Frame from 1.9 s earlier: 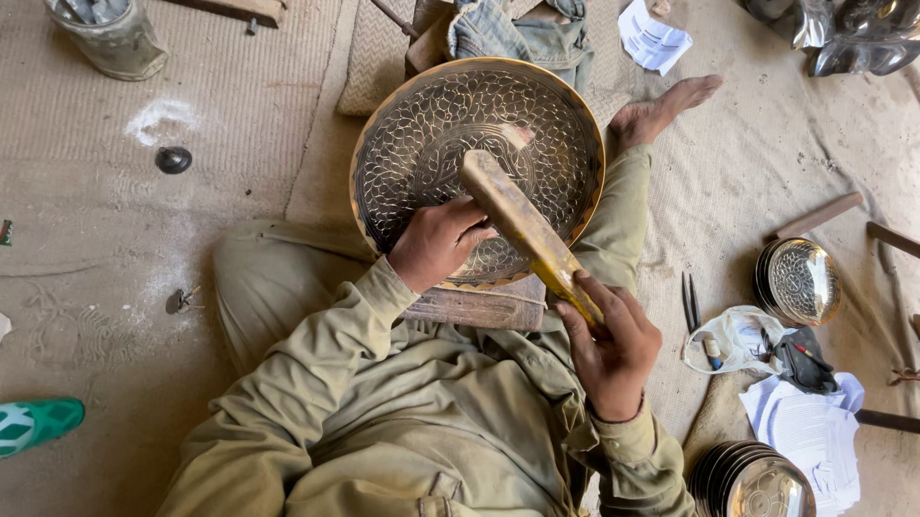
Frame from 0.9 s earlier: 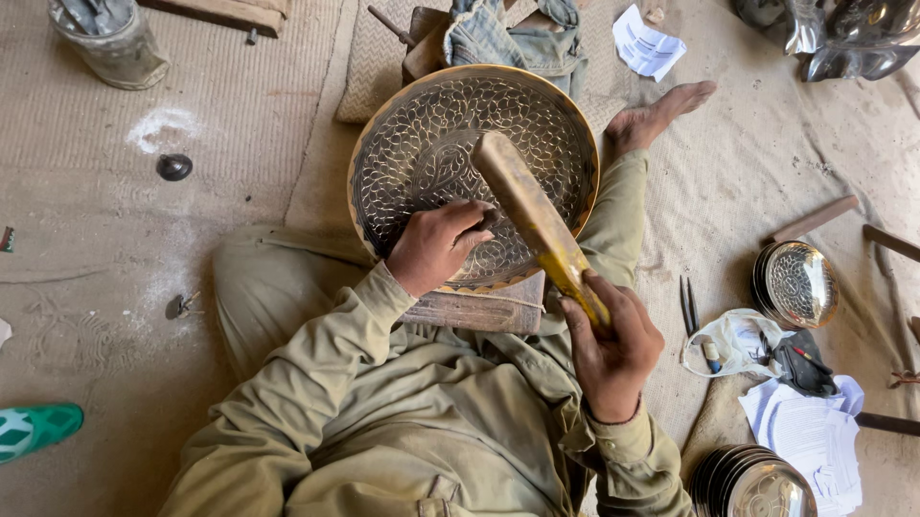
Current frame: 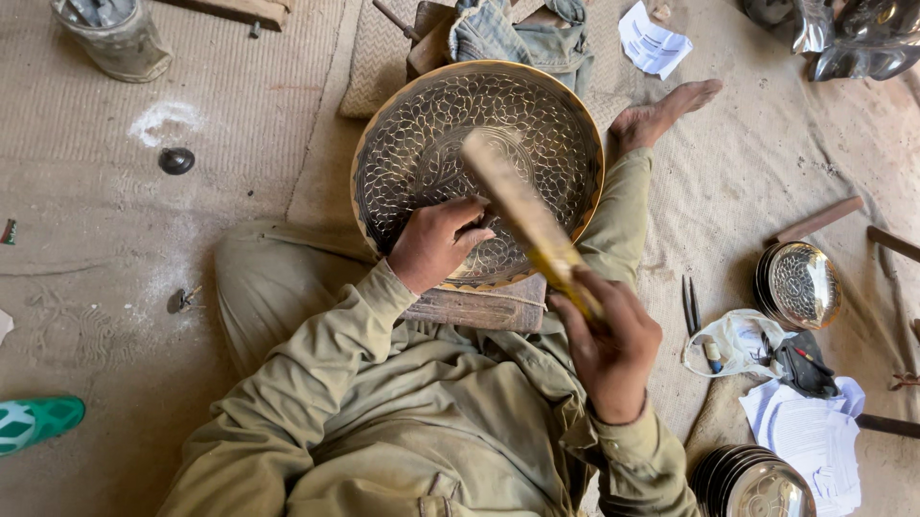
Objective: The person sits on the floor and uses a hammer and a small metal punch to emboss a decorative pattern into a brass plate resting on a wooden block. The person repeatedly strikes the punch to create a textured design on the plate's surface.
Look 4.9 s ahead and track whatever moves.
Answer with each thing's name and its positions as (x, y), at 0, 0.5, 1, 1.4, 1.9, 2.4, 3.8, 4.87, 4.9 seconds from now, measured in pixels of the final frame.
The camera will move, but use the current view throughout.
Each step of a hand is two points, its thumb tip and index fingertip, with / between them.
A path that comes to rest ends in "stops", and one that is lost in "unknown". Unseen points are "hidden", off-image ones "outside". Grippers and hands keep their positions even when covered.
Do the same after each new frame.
wooden striking stick with yellow handle: (529, 223) (528, 228) (540, 220) (550, 218) (528, 228) (539, 225) (530, 232) (631, 275) (633, 274)
left hand: (491, 234)/(487, 212) (494, 233)/(495, 208) (492, 236)/(487, 216) (491, 234)/(487, 213) (491, 237)/(491, 211) (490, 235)/(485, 211) (487, 237)/(484, 211) (119, 108)/(94, 98) (118, 112)/(93, 103)
right hand: (557, 299)/(580, 269) (558, 297)/(585, 272) (561, 293)/(589, 268) (570, 289)/(602, 266) (554, 300)/(574, 271) (566, 292)/(593, 267) (555, 306)/(582, 279) (603, 314)/(608, 308) (603, 315)/(609, 309)

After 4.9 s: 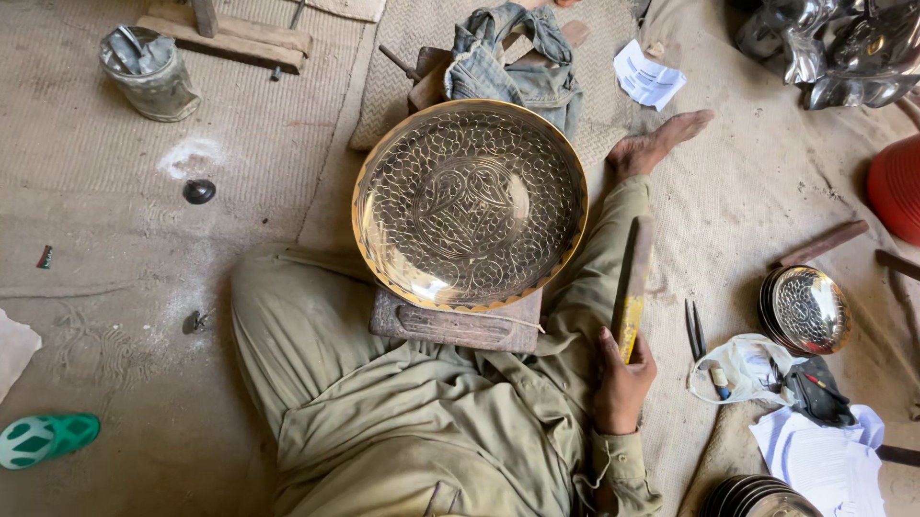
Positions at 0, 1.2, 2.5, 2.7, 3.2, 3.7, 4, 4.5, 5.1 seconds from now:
wooden striking stick with yellow handle: (631, 290) (646, 299) (610, 282) (618, 287) (559, 267) (503, 267) (500, 269) (495, 263) (505, 256)
small metal punch: hidden hidden (432, 326) (436, 278) (456, 242) (455, 253) (457, 255) (456, 253) (460, 246)
left hand: (150, 154)/(129, 147) (107, 193)/(61, 165) (447, 351)/(443, 330) (453, 296)/(449, 278) (470, 260)/(459, 243) (471, 261)/(463, 234) (471, 262)/(463, 240) (471, 263)/(465, 236) (471, 263)/(460, 247)
right hand: (603, 331)/(609, 326) (613, 340)/(629, 333) (594, 323)/(603, 314) (603, 327)/(602, 320) (577, 332)/(601, 296) (539, 325)/(552, 293) (535, 322)/(546, 294) (530, 322)/(542, 296) (537, 316)/(551, 292)

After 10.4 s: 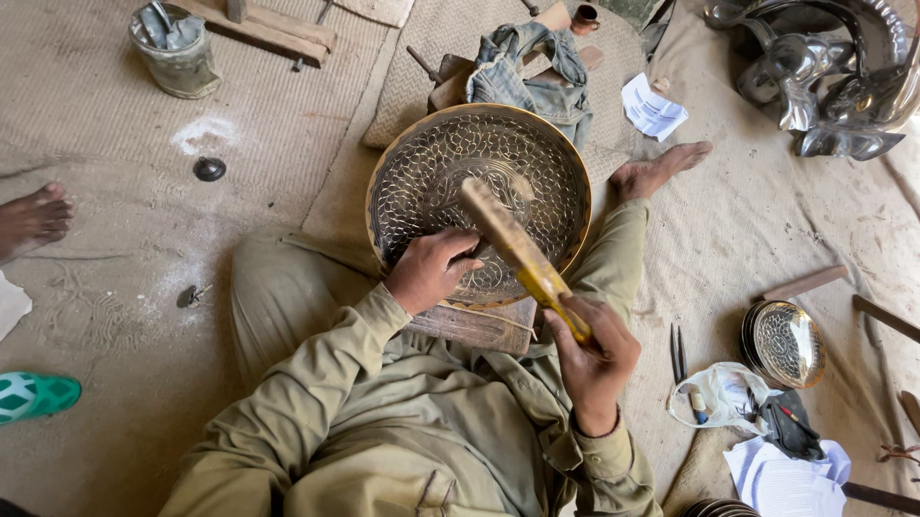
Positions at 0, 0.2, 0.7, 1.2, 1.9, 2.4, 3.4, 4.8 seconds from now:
wooden striking stick with yellow handle: (525, 258) (521, 260) (593, 315) (562, 274) (543, 256) (529, 255) (537, 251) (559, 271)
small metal punch: (474, 250) (472, 251) (468, 240) (493, 242) (492, 245) (485, 247) (491, 244) (481, 243)
right hand: (547, 315)/(566, 299) (544, 319)/(563, 303) (543, 347)/(562, 330) (554, 321)/(568, 311) (567, 314)/(578, 298) (572, 317)/(575, 290) (570, 316)/(576, 296) (546, 310)/(561, 307)

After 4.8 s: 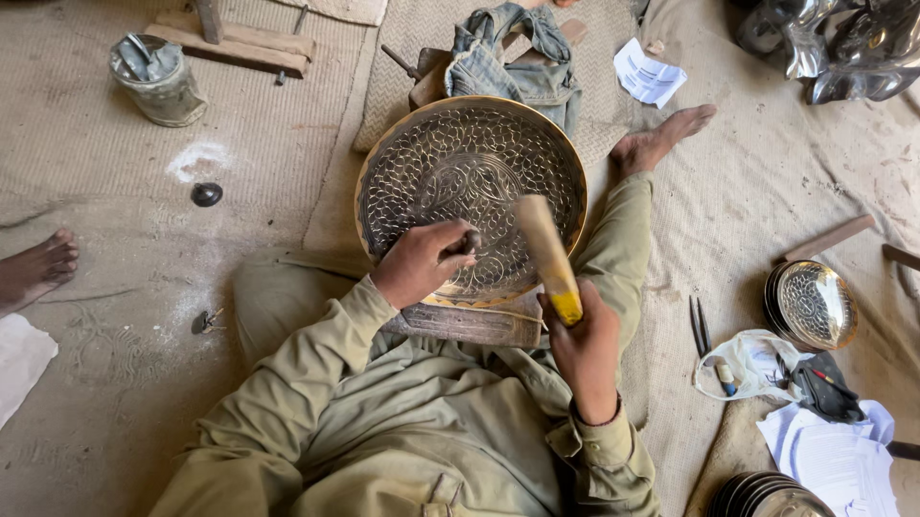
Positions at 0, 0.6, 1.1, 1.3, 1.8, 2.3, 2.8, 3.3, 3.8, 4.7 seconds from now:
wooden striking stick with yellow handle: (551, 260) (541, 248) (521, 244) (517, 249) (528, 249) (518, 258) (604, 240) (533, 246) (533, 239) (547, 230)
right hand: (542, 301)/(556, 296) (555, 299)/(568, 286) (568, 305)/(569, 281) (559, 300)/(566, 283) (556, 299)/(567, 284) (554, 307)/(568, 298) (548, 275)/(566, 266) (557, 294)/(568, 282) (570, 291)/(576, 281) (559, 281)/(572, 277)

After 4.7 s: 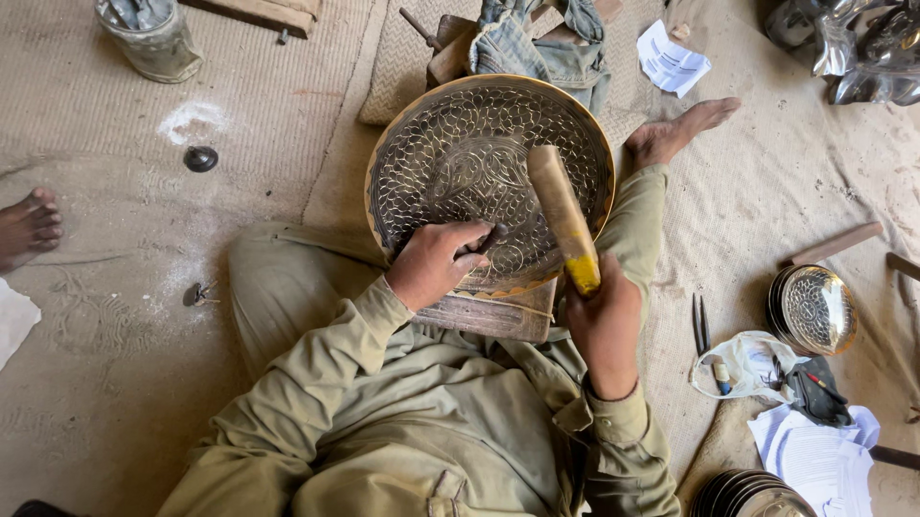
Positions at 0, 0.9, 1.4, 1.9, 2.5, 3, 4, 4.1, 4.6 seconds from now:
wooden striking stick with yellow handle: (565, 221) (541, 232) (531, 238) (534, 240) (533, 240) (554, 239) (547, 238) (559, 229) (525, 239)
right hand: (573, 274)/(587, 271) (580, 293)/(589, 284) (581, 294)/(585, 282) (581, 301)/(585, 287) (580, 300)/(586, 285) (577, 293)/(587, 279) (571, 300)/(587, 266) (583, 294)/(596, 260) (559, 305)/(574, 274)

